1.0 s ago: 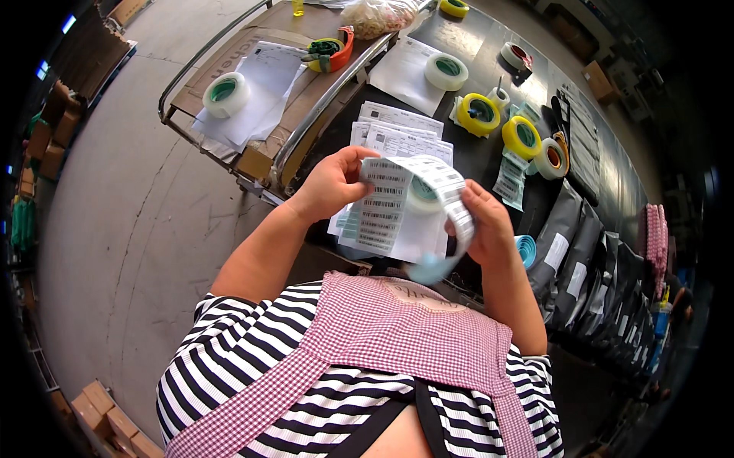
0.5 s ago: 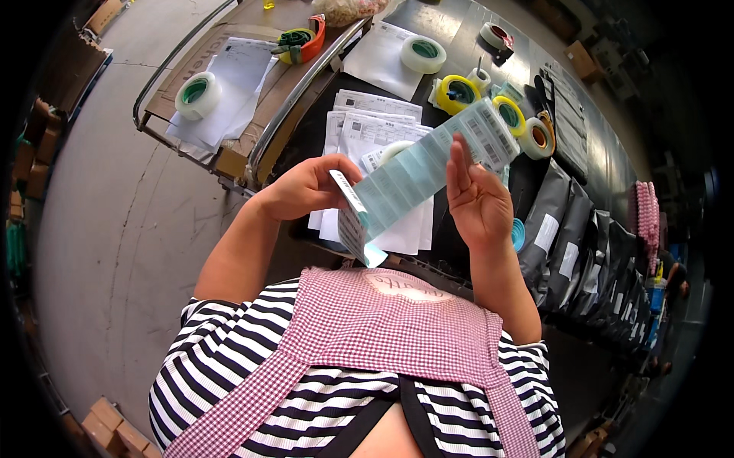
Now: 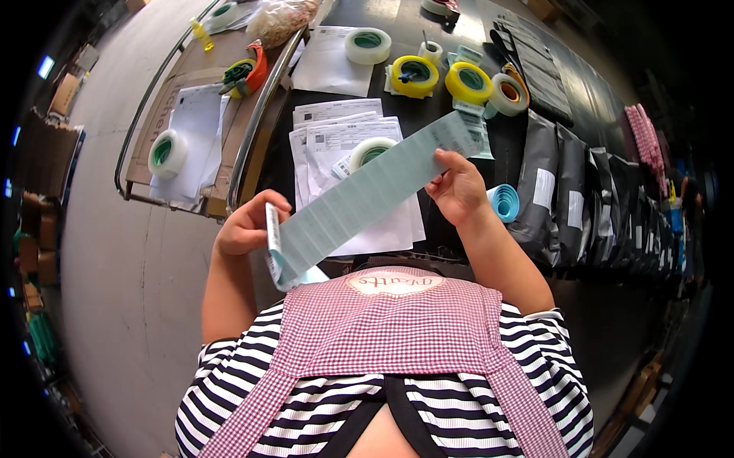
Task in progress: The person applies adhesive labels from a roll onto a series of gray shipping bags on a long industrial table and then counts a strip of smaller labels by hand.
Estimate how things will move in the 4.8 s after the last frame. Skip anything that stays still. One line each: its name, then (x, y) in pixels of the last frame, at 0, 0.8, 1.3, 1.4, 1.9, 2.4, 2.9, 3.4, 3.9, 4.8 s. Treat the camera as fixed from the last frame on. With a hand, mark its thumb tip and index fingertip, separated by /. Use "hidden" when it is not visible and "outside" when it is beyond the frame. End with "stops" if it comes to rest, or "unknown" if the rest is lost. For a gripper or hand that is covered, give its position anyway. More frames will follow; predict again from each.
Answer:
long barcode label strip: (369, 195) (354, 196) (354, 226) (365, 212) (430, 236) (425, 218) (420, 210) (449, 192) (488, 203) (491, 229)
short barcode label strip: (274, 240) (247, 238) (303, 227) (302, 229) (330, 175) (346, 185) (347, 202) stops
clear tape roll with green core: (374, 158) (374, 158) (374, 158) (374, 158) (374, 158) (387, 154) (371, 185) stops
left hand: (273, 239)/(286, 205) (250, 236)/(260, 205) (308, 218)/(319, 203) (308, 209)/(313, 200) (309, 140)/(303, 134) (327, 147)/(320, 141) (347, 167)/(351, 151) (425, 238)/(429, 216) (400, 278)/(421, 244) (322, 154)/(316, 154)
right hand: (439, 152)/(439, 152) (446, 158)/(430, 163) (378, 192)/(375, 179) (406, 175)/(402, 162) (414, 211)/(404, 208) (411, 197)/(400, 189) (411, 175)/(408, 177) (489, 153)/(459, 147) (561, 171)/(544, 152) (569, 283)/(576, 290)

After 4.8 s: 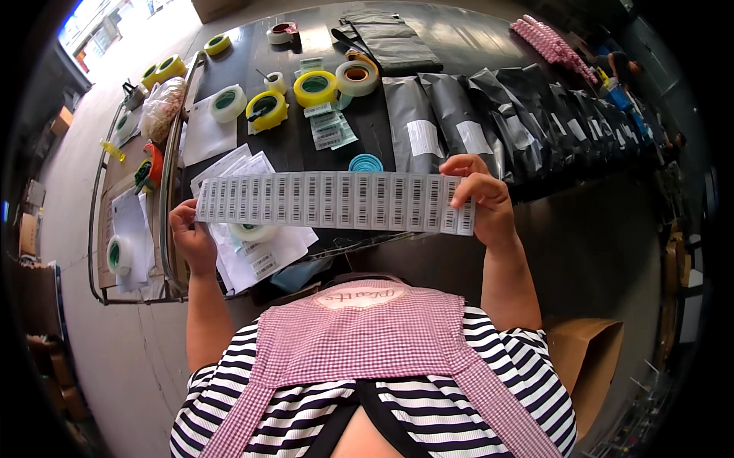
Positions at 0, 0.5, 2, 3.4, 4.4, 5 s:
long barcode label strip: (333, 200) (308, 252) (192, 231) (189, 221) (190, 212) (184, 212)
clear tape roll with green core: (252, 227) (252, 227) (248, 215) (229, 213) stops
blue pen: hidden hidden hidden (272, 169) (250, 152) (273, 151)
left hand: (200, 210)/(194, 211) (168, 280)/(168, 284) (204, 238)/(200, 229) (187, 224)/(188, 212) (196, 215)/(200, 213) (191, 221)/(193, 215)
right hand: (455, 207)/(457, 209) (447, 218)/(428, 223) (267, 209)/(265, 187) (251, 139)/(244, 149) (240, 160)/(239, 160) (257, 144)/(248, 147)

